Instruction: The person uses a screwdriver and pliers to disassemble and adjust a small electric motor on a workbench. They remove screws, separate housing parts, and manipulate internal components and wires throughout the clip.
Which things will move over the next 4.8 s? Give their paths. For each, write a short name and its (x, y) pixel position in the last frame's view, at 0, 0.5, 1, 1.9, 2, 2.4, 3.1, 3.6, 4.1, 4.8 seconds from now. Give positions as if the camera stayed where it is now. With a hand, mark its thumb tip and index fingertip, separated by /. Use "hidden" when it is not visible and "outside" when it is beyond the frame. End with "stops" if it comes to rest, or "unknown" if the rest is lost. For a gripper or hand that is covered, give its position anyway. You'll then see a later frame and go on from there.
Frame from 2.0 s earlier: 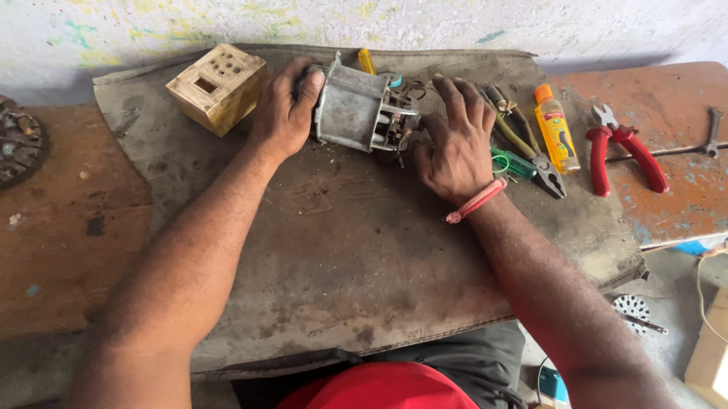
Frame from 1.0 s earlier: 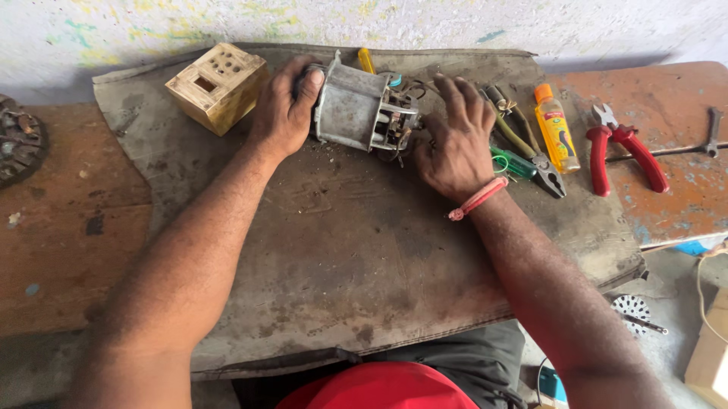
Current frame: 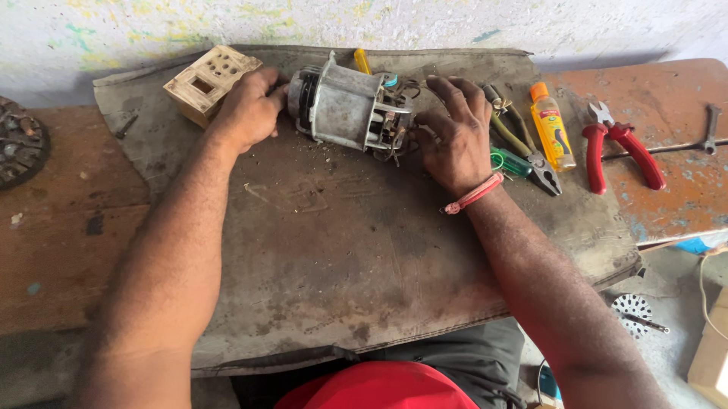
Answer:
small steel spanner: (712, 128) (712, 128) (712, 128) (712, 128) (712, 128) (702, 122) (513, 116) (425, 114) (414, 124) (410, 136)
left hand: (285, 88)/(288, 77) (291, 76)/(294, 91) (290, 72)/(289, 100) (272, 52)/(273, 61) (306, 83)/(303, 52) (348, 103)/(341, 69) (353, 104)/(346, 71) stops
right hand: (418, 135)/(419, 123) (419, 135)/(419, 121) (422, 133)/(421, 125) (497, 107)/(513, 87) (630, 79)/(663, 54) (677, 133)/(688, 133) (503, 127)/(505, 131) (437, 118)/(434, 121) (426, 132)/(429, 127) (417, 142)/(420, 135)

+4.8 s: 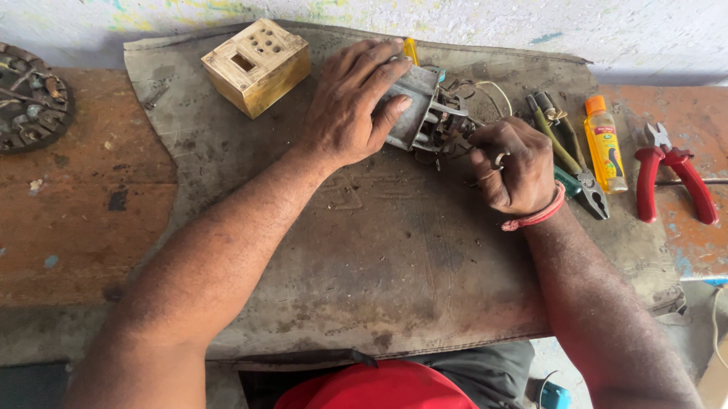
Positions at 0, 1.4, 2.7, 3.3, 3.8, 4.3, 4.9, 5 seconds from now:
small steel spanner: (486, 149) (486, 120) (626, 136) (640, 151) stops
bunch of small screws and metal bits: (555, 116) (555, 116) hidden (569, 119) (582, 126) (498, 157) (483, 165) (479, 165)
left hand: (408, 101)/(403, 66) (399, 91)/(402, 70) (404, 94)/(407, 67) (404, 93)/(406, 65) (410, 97)/(408, 61) (474, 182)/(482, 134) (464, 175)/(466, 149) (460, 171)/(462, 147)
right hand: (475, 150)/(478, 142) (473, 113)/(477, 126) (551, 136)/(563, 131) (549, 149)/(538, 134) (580, 137)/(585, 132) (519, 157)/(525, 154) (484, 166)/(496, 138) (478, 170)/(492, 147)

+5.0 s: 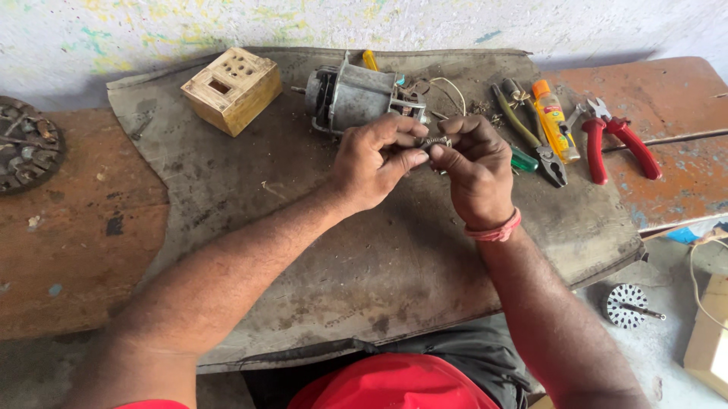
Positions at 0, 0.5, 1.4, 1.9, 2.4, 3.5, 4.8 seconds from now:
bunch of small screws and metal bits: (436, 144) (433, 144) (431, 163) (418, 183) (416, 182) (434, 168) (484, 210)
left hand: (422, 154)/(421, 132) (418, 156)/(421, 146) (405, 145)/(405, 159) (419, 182)/(395, 182) (416, 178)/(389, 184) (408, 156)/(416, 147) (372, 114)/(375, 103)
right hand: (438, 151)/(446, 130) (448, 154)/(450, 131) (437, 164)/(438, 161) (412, 192)/(419, 181) (409, 189)/(416, 179) (441, 173)/(444, 168) (481, 215)/(482, 210)

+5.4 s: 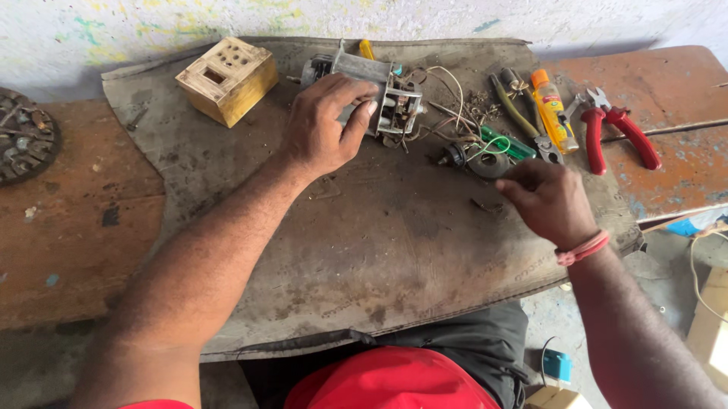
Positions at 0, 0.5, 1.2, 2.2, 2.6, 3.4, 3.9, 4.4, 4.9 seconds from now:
right hand: (496, 191)/(502, 183) (474, 206)/(477, 206) (478, 201)/(482, 194) (475, 200)/(477, 197) (489, 192)/(492, 185) (474, 212)/(476, 203) (475, 213)/(477, 208) (477, 212)/(472, 206) (478, 206)/(484, 202)

